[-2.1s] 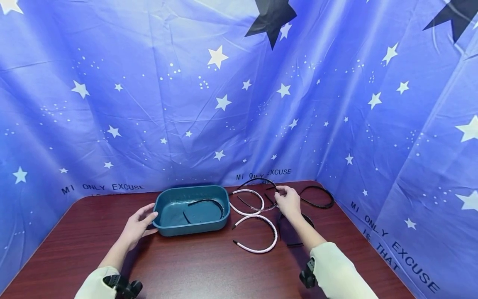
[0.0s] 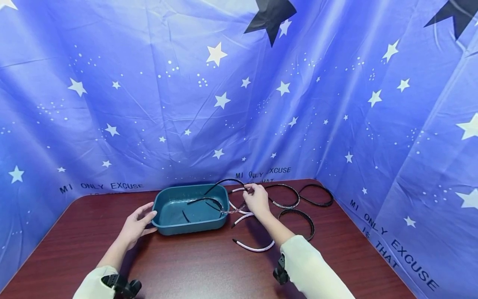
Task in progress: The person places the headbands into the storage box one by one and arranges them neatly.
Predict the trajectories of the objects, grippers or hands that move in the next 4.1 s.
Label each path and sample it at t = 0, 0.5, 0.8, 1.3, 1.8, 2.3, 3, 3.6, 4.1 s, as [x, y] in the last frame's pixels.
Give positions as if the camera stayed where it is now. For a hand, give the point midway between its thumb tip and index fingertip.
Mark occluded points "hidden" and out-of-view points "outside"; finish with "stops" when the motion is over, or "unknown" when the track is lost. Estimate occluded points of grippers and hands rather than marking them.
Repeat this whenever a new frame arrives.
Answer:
black headband: [226, 196] [218, 199] [214, 199] [208, 201] [205, 201] [203, 202] stops
right hand: [247, 191] [240, 193] [235, 193] [230, 195] [226, 195] [223, 196] [222, 198] stops

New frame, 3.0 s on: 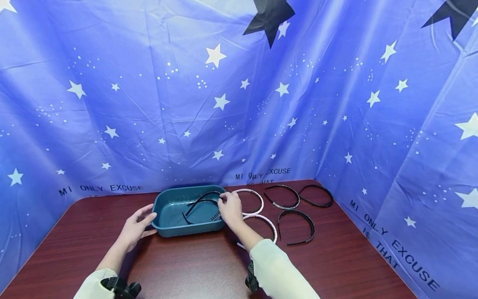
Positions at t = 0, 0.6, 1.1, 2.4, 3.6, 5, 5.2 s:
right hand: [222, 199] [218, 201] [220, 200] [230, 199] [263, 200] [297, 205] [301, 206]

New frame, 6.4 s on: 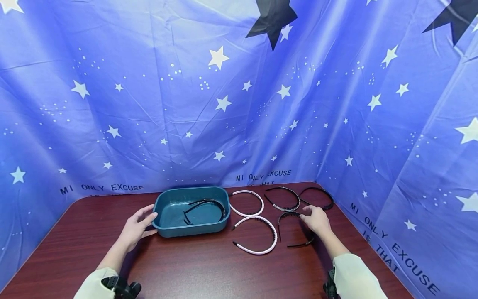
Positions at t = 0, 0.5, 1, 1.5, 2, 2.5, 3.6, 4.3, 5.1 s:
black toothed headband: [297, 229] [297, 229] [297, 229] [297, 229] [303, 227] [303, 222] [298, 217] [293, 211] [285, 206]
right hand: [307, 214] [305, 216] [301, 216] [304, 216] [314, 214] [316, 208] [316, 207] [313, 203] [304, 198]

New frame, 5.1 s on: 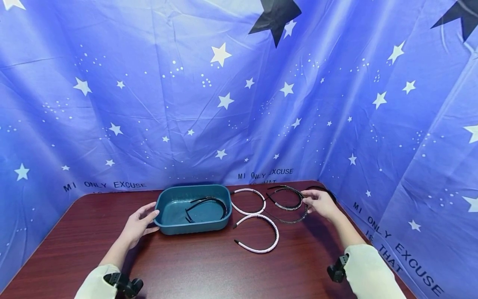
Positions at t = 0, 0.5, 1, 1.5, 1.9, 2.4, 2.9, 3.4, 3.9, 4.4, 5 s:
black toothed headband: [287, 205] [282, 202] [277, 201] [274, 200] [271, 199] [267, 198] [264, 197] [262, 197] [258, 197] [253, 197] [247, 197]
right hand: [306, 197] [301, 195] [297, 193] [294, 192] [292, 192] [290, 191] [286, 190] [283, 190] [279, 189] [275, 189] [268, 189]

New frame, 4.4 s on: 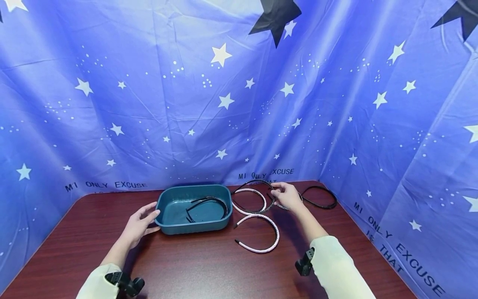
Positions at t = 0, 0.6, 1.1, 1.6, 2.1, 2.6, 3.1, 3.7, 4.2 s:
black toothed headband: [253, 197] [247, 197] [239, 198] [232, 198] [225, 199] [218, 200] [212, 203] [209, 204] [207, 206]
right hand: [275, 189] [268, 189] [260, 189] [252, 189] [245, 190] [238, 191] [233, 195] [228, 196] [225, 197]

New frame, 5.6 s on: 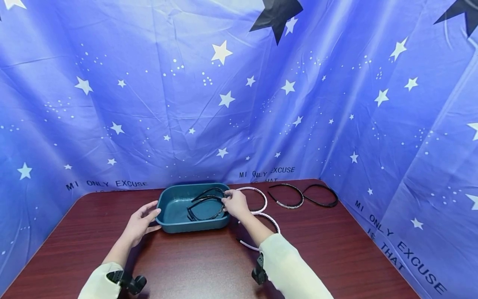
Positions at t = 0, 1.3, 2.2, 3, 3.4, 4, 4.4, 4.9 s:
right hand: [225, 197] [226, 199] [245, 193] [295, 194] [308, 198] [316, 197] [319, 201] [319, 203]

